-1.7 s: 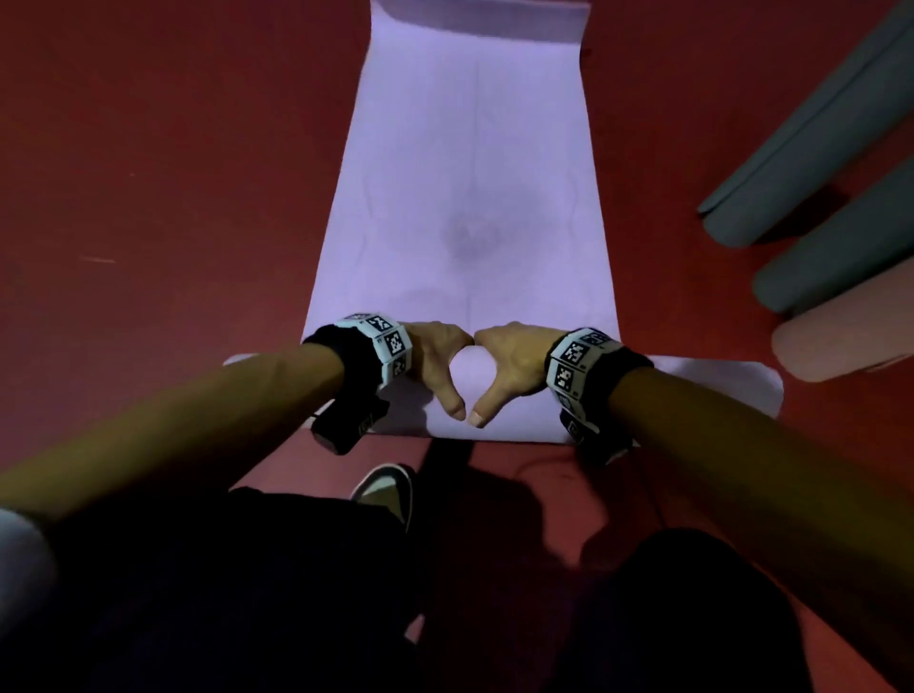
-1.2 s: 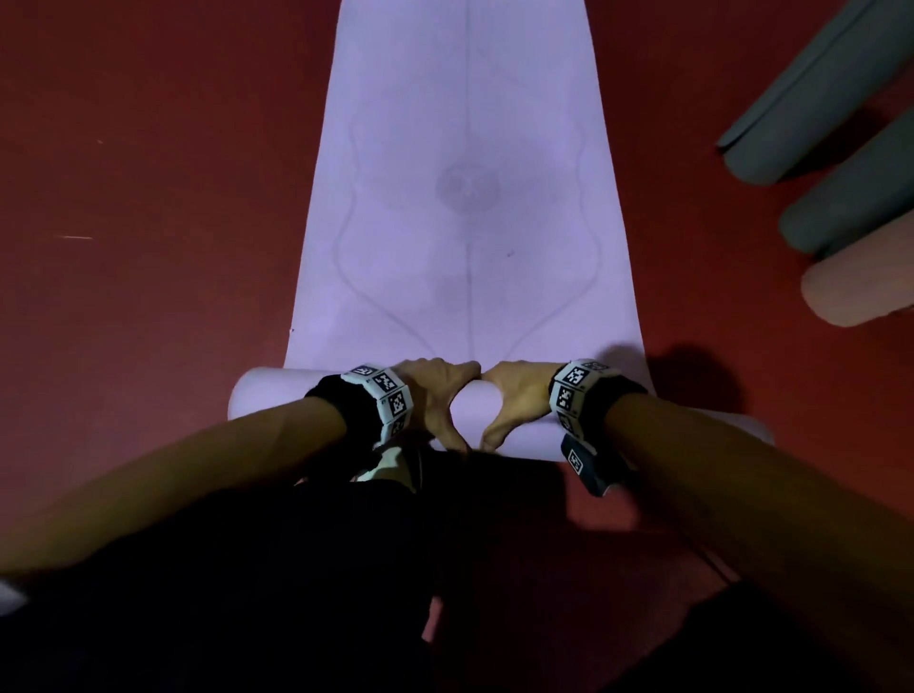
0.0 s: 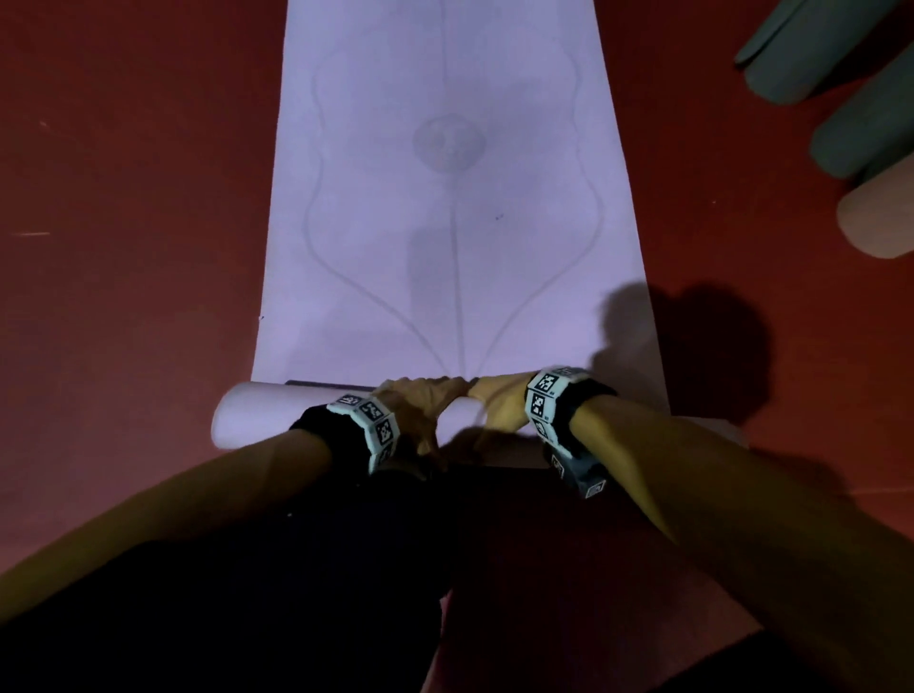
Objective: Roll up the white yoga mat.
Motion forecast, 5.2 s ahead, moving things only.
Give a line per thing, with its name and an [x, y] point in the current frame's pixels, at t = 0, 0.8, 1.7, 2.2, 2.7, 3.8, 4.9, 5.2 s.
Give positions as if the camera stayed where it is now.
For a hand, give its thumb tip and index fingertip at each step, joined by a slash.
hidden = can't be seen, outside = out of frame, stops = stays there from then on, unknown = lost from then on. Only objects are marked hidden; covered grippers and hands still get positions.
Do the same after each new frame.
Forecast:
pale lilac-white yoga mat: [454, 243] [452, 233] [452, 217] [449, 211] [443, 222] [436, 217] [425, 222] [418, 220]
left hand: [446, 476]/[467, 401] [430, 423]/[457, 360] [451, 416]/[443, 351] [443, 402]/[438, 348] [439, 421]/[430, 359] [432, 402]/[426, 337] [414, 417]/[423, 352] [420, 424]/[419, 350]
right hand: [534, 440]/[525, 412] [475, 400]/[464, 368] [457, 402]/[454, 360] [457, 405]/[453, 344] [454, 415]/[447, 355] [456, 402]/[441, 338] [464, 411]/[444, 365] [443, 421]/[432, 359]

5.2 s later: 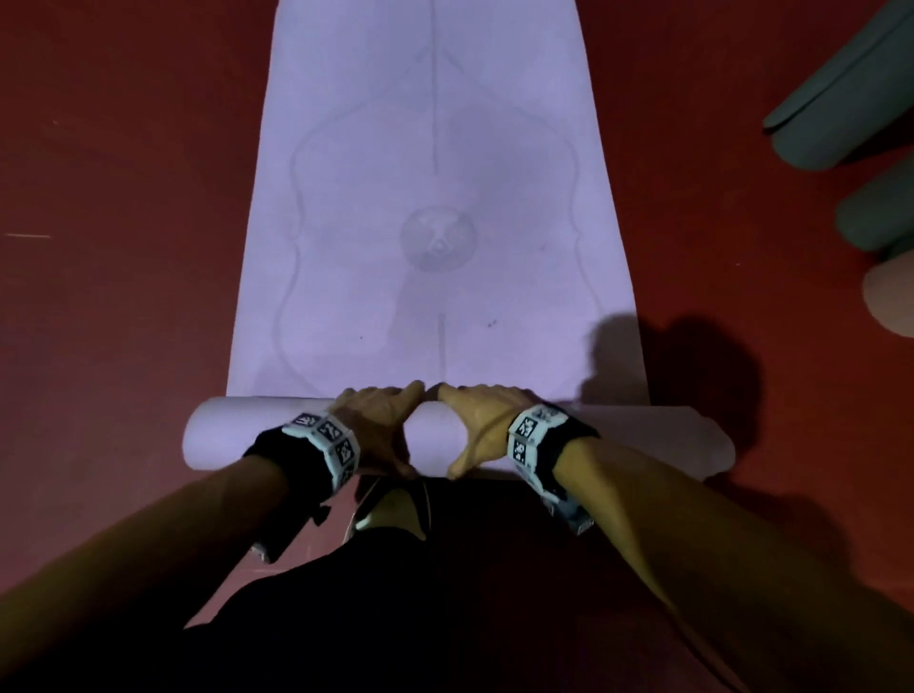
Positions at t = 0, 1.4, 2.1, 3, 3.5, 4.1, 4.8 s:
pale lilac-white yoga mat: [440, 263] [428, 259] [416, 268] [411, 271] [406, 275] [401, 275] [379, 269]
left hand: [424, 481]/[428, 397] [432, 467]/[435, 391] [407, 481]/[422, 412] [415, 463]/[435, 389] [414, 469]/[429, 396] [409, 465]/[424, 390] [401, 478]/[424, 408]
right hand: [449, 479]/[441, 407] [445, 476]/[451, 396] [442, 481]/[434, 402] [442, 473]/[435, 392] [436, 472]/[432, 399] [434, 464]/[433, 392] [427, 481]/[425, 396]

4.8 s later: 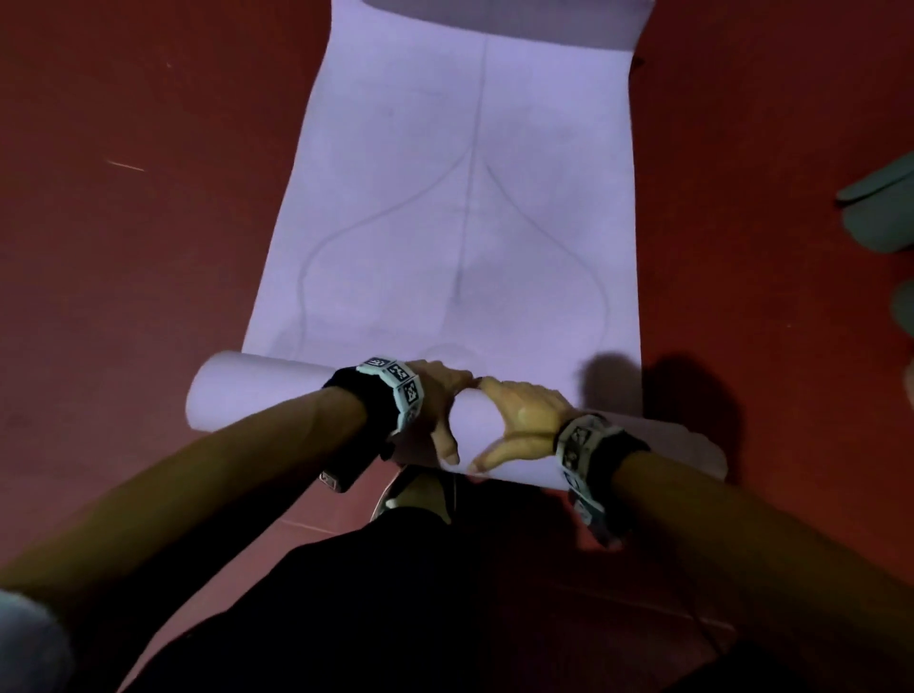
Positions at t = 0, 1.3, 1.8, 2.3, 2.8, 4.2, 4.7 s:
pale lilac-white yoga mat: [460, 264] [457, 268] [460, 268] [452, 287] [451, 283] [455, 285] [454, 275]
left hand: [445, 464]/[472, 403] [447, 468]/[474, 409] [453, 465]/[470, 399] [443, 478]/[460, 412] [426, 475]/[454, 396] [439, 450]/[451, 387] [436, 440]/[453, 363]
right hand: [469, 471]/[473, 392] [478, 478]/[476, 401] [475, 477]/[478, 395] [467, 471]/[458, 405] [461, 466]/[465, 408] [459, 469]/[468, 377] [463, 443]/[471, 364]

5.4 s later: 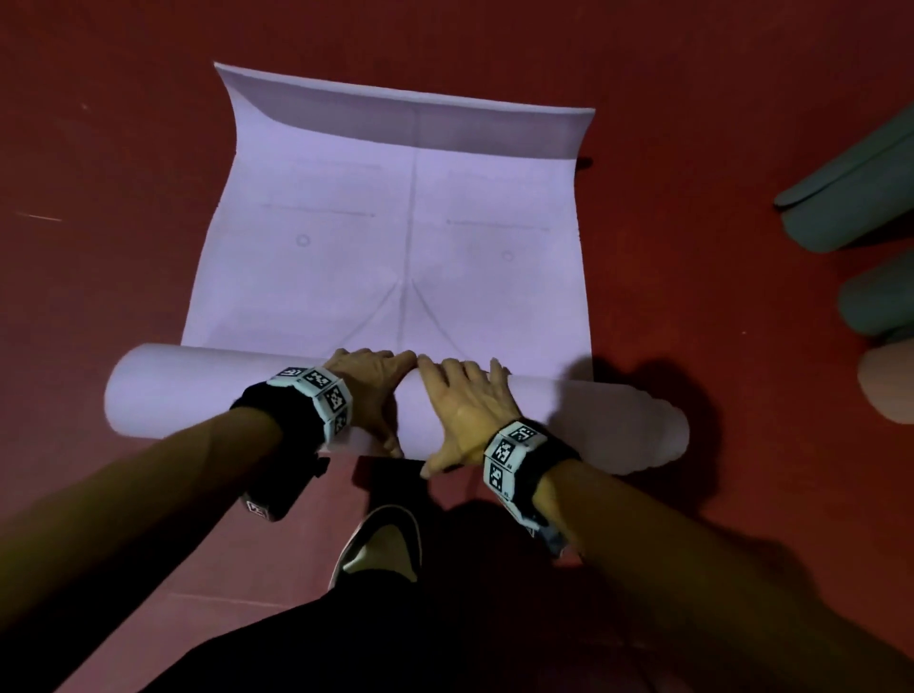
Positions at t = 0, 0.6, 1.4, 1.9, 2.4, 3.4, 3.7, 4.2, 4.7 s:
pale lilac-white yoga mat: [403, 293] [394, 347] [395, 311] [387, 337] [383, 353] [382, 335] [389, 372] [396, 367] [406, 384]
left hand: [400, 457]/[413, 373] [390, 527]/[407, 422] [391, 489]/[405, 372] [378, 497]/[400, 408] [390, 515]/[397, 410] [395, 463]/[400, 373] [390, 499]/[402, 421] [386, 486]/[408, 394] [398, 511]/[422, 400]
right hand: [425, 479]/[429, 362] [427, 517]/[424, 434] [420, 458]/[420, 382] [429, 498]/[422, 410] [423, 475]/[418, 417] [430, 472]/[424, 368] [429, 498]/[419, 420] [425, 470]/[429, 365] [442, 483]/[439, 418]

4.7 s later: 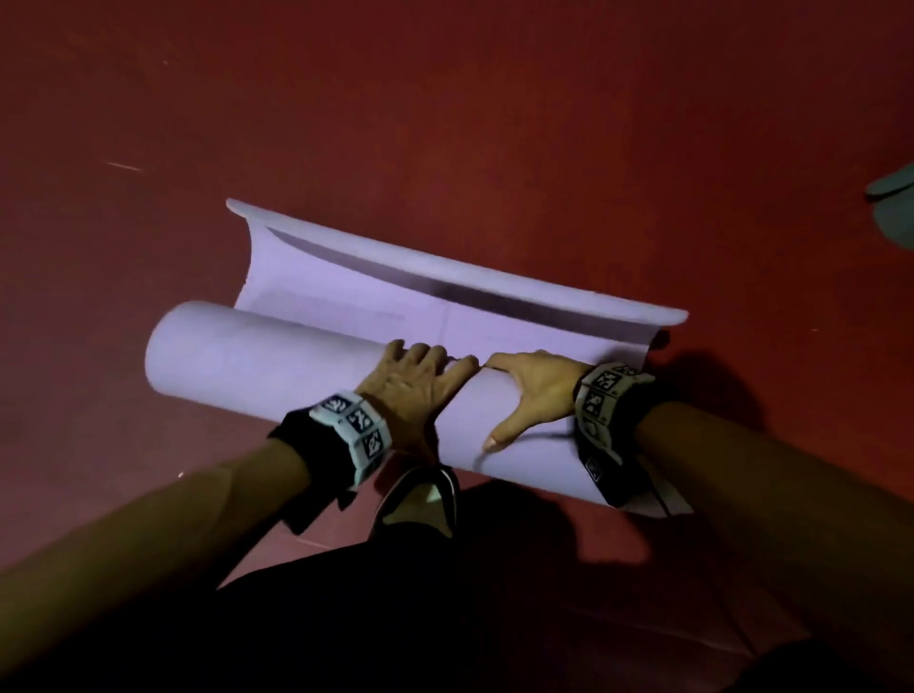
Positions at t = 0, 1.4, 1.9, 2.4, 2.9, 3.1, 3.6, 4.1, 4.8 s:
pale lilac-white yoga mat: [457, 347] [480, 384] [485, 377] [488, 361] [485, 355] [483, 357] [469, 363] [445, 344] [474, 109]
left hand: [440, 468]/[470, 365] [447, 436]/[490, 338] [446, 423]/[483, 333] [460, 373]/[472, 317] [454, 349]/[472, 286] [459, 359]/[465, 308] [467, 365]/[464, 326] [412, 319]/[335, 311] [521, 71]/[407, 149]
right hand: [487, 446]/[486, 385] [471, 427]/[497, 340] [481, 430]/[508, 332] [507, 317]/[512, 310] [534, 323]/[511, 308] [502, 329]/[507, 315] [459, 404]/[476, 303] [447, 399]/[478, 314] [481, 251]/[576, 154]

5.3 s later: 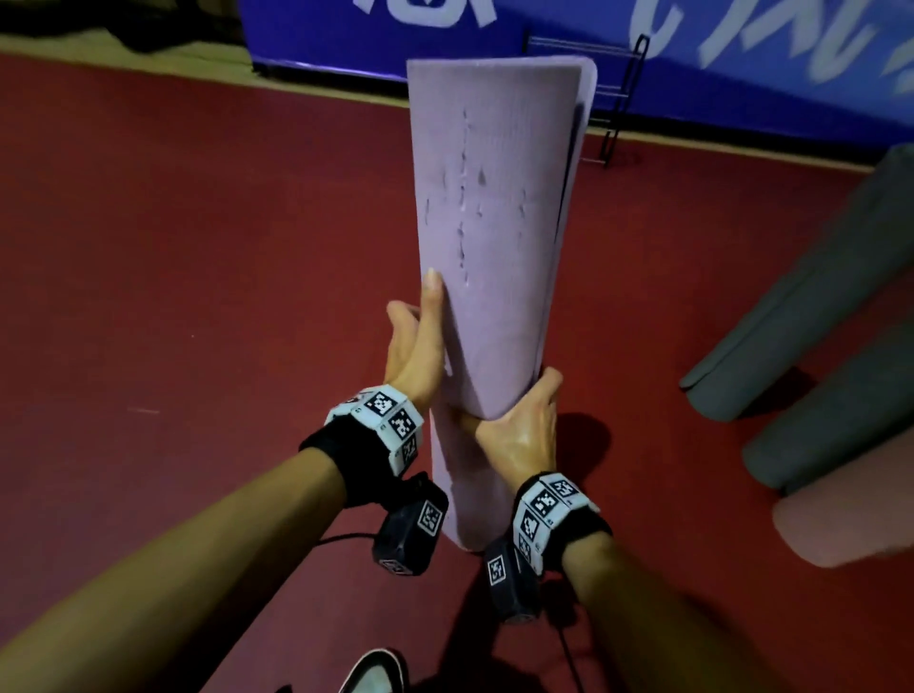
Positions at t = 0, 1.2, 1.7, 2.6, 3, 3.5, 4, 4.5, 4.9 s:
pale lilac-white yoga mat: [488, 286] [610, 312] [615, 336] [570, 382] [565, 388] [561, 399] [571, 393] [567, 390] [579, 330]
left hand: [433, 272]/[429, 312] [595, 102]/[618, 115] [634, 121]/[622, 151] [560, 216]/[558, 245] [596, 254]/[572, 208] [585, 258]/[565, 238] [579, 250]/[569, 233] [574, 255]/[570, 232] [598, 214]/[589, 187]
right hand: [441, 407]/[529, 373] [752, 83]/[743, 122] [792, 156]/[744, 166] [699, 253]/[677, 264] [707, 252]/[676, 231] [676, 236]/[679, 257] [666, 286]/[651, 248] [650, 278]/[641, 249] [660, 228]/[651, 199]

